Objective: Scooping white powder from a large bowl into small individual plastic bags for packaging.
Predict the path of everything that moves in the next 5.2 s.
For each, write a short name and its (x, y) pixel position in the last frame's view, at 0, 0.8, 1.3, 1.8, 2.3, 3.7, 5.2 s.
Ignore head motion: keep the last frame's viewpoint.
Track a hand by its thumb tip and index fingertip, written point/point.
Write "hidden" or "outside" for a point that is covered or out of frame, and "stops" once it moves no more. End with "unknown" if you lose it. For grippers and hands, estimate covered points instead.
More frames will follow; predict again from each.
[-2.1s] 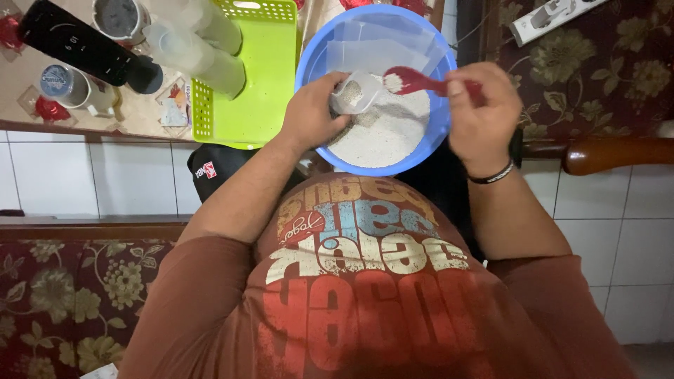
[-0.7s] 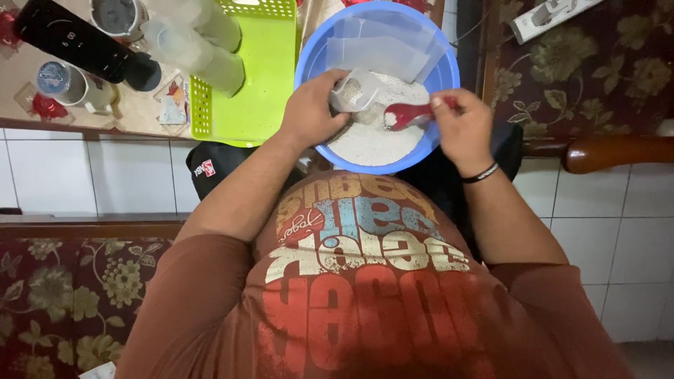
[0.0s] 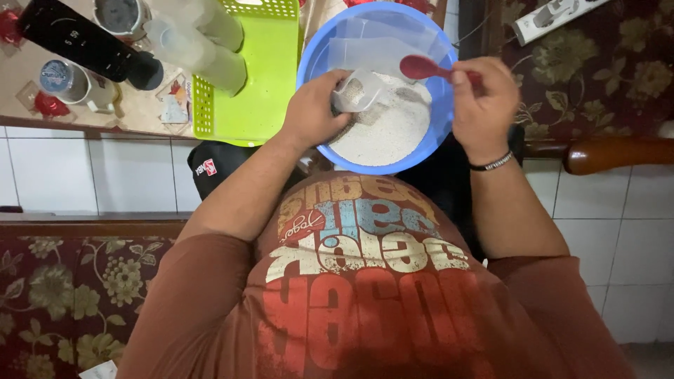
red plastic spoon: (439, 72) (386, 136) (417, 114) (401, 85) (419, 97) (410, 84) (443, 86)
right hand: (456, 70)/(453, 69) (393, 154)/(387, 153) (432, 106)/(430, 103) (420, 100)/(417, 93) (429, 95)/(425, 93) (430, 94)/(426, 91) (481, 73)/(476, 73)

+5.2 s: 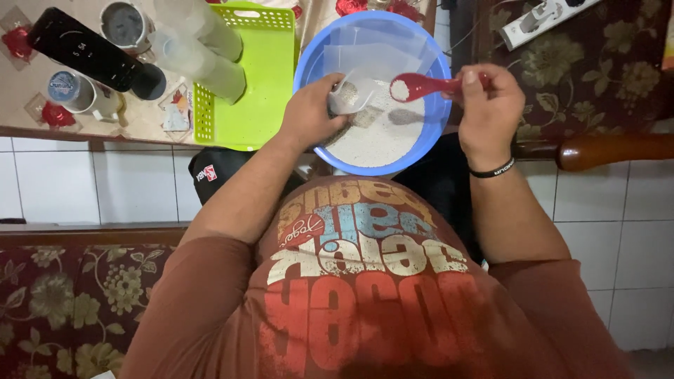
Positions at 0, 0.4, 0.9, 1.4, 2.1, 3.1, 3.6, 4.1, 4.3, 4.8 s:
red plastic spoon: (434, 85) (389, 86) (408, 96) (402, 103) (400, 100) (387, 105) (382, 77) (389, 120) (419, 103) (392, 125)
small clear plastic bag with powder: (351, 95) (349, 95) (351, 92) (345, 87) (343, 85) (350, 91) (323, 74) (339, 77) (350, 88) (355, 93)
left hand: (348, 119)/(342, 76) (351, 118)/(345, 77) (352, 118)/(346, 75) (351, 115)/(340, 76) (350, 114)/(334, 78) (351, 115)/(341, 79) (338, 87)/(321, 65) (348, 96)/(335, 73) (343, 110)/(338, 75) (348, 114)/(343, 79)
right hand: (470, 71)/(465, 72) (401, 91)/(399, 88) (422, 85)/(422, 86) (408, 88)/(408, 88) (403, 88)/(403, 87) (390, 112)/(388, 108) (390, 75)/(389, 71) (400, 119)/(397, 118) (431, 95)/(429, 96) (400, 133)/(395, 131)

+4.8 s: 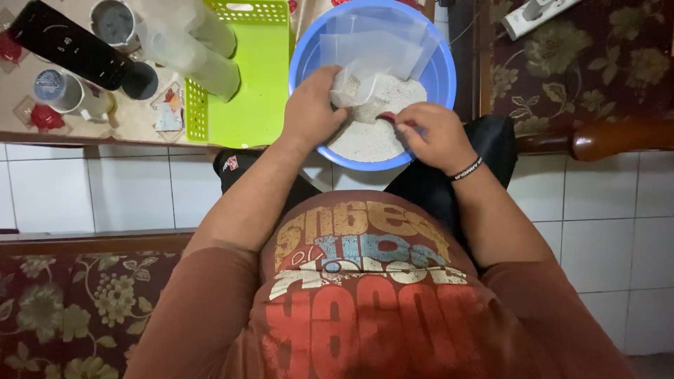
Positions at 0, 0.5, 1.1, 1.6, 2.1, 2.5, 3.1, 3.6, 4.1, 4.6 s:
red plastic spoon: (393, 118) (439, 96) (447, 68) (387, 122) (441, 92) (401, 82) (398, 107) (418, 115) (414, 80) (405, 102)
right hand: (401, 126)/(397, 125) (467, 86)/(461, 87) (469, 64)/(464, 65) (393, 131)/(387, 131) (469, 79)/(463, 80) (412, 92)/(412, 91) (397, 119)/(395, 117) (433, 106)/(430, 103) (427, 83)/(427, 81) (412, 112)/(407, 107)

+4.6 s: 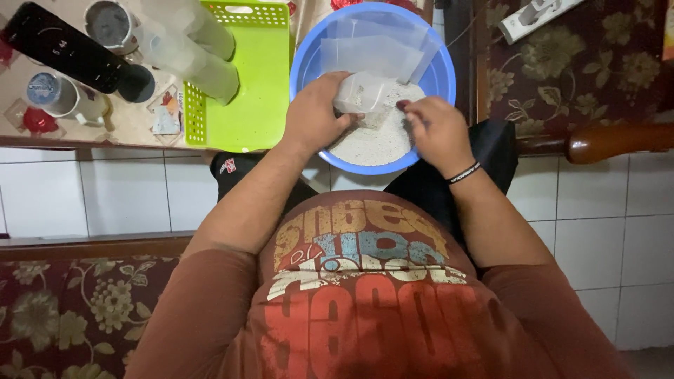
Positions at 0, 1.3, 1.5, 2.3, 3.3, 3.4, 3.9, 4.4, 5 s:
red plastic spoon: (405, 106) (434, 84) (406, 102) (439, 100) (374, 122) (371, 130) (440, 98) (437, 80) (428, 103)
right hand: (413, 116)/(408, 111) (446, 81)/(443, 81) (411, 110)/(407, 104) (466, 90)/(460, 89) (378, 139)/(373, 134) (379, 144)/(374, 139) (468, 87)/(459, 88) (466, 79)/(458, 77) (447, 97)/(442, 93)

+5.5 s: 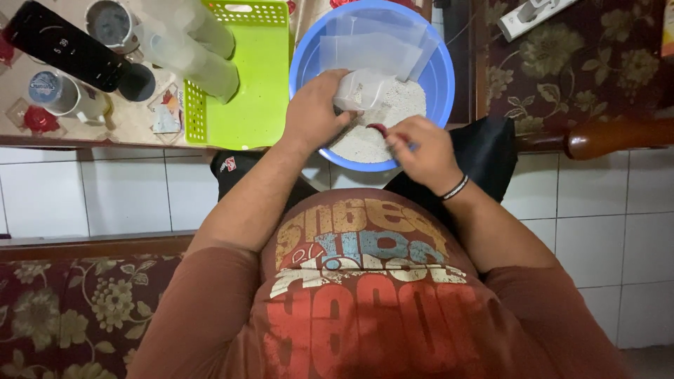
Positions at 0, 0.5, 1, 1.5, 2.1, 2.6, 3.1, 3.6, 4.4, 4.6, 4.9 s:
red plastic spoon: (383, 131) (443, 87) (440, 79) (384, 124) (423, 85) (420, 104) (423, 106) (418, 87) (376, 126) (403, 117) (443, 91)
right hand: (391, 137)/(390, 139) (480, 77)/(470, 76) (466, 72)/(464, 76) (391, 129)/(387, 128) (451, 80)/(444, 79) (426, 97)/(425, 100) (445, 89)/(439, 94) (433, 88)/(430, 90) (379, 139)/(375, 137) (416, 104)/(414, 107) (473, 75)/(462, 80)

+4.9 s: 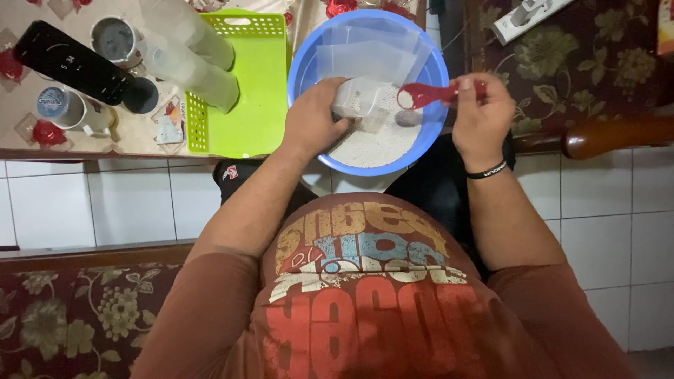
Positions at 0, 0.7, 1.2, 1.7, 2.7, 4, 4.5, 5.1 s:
red plastic spoon: (438, 94) (415, 100) (390, 125) (425, 88) (412, 109) (402, 96) (383, 102) (385, 109)
small clear plastic bag with powder: (358, 99) (358, 99) (358, 99) (356, 99) (357, 98) (322, 69) (340, 82) (345, 84)
left hand: (350, 119)/(342, 79) (353, 119)/(342, 80) (350, 120)/(343, 78) (351, 122)/(345, 80) (344, 122)/(341, 76) (339, 79)/(312, 55) (348, 105)/(327, 73) (352, 110)/(333, 72)
right hand: (467, 77)/(456, 83) (429, 88)/(426, 91) (401, 117)/(397, 117) (457, 77)/(449, 80) (434, 94)/(429, 97) (405, 83)/(405, 85) (384, 109)/(384, 107) (385, 119)/(384, 117)

